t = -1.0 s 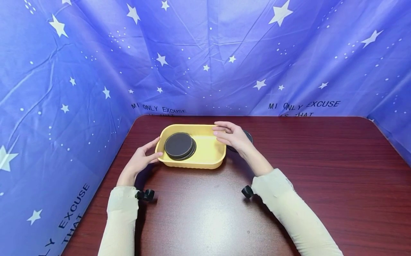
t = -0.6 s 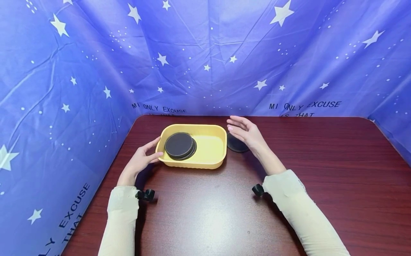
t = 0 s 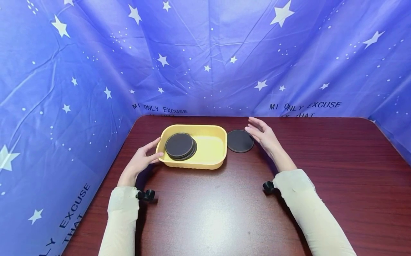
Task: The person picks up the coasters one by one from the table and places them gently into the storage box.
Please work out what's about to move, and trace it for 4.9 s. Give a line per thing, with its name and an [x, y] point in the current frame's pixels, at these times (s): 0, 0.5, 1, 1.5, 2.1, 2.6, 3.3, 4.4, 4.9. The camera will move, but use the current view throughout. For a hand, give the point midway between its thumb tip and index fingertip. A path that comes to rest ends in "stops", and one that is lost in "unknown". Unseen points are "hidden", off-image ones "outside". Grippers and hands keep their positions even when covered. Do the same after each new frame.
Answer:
round black coaster: [240, 141] [240, 141] [240, 141] [240, 141] [240, 140] [240, 138] [241, 139] [240, 128] [226, 129]
right hand: [252, 123] [253, 132] [250, 137] [247, 140] [246, 138] [251, 135] [253, 136] [256, 126] [242, 128]

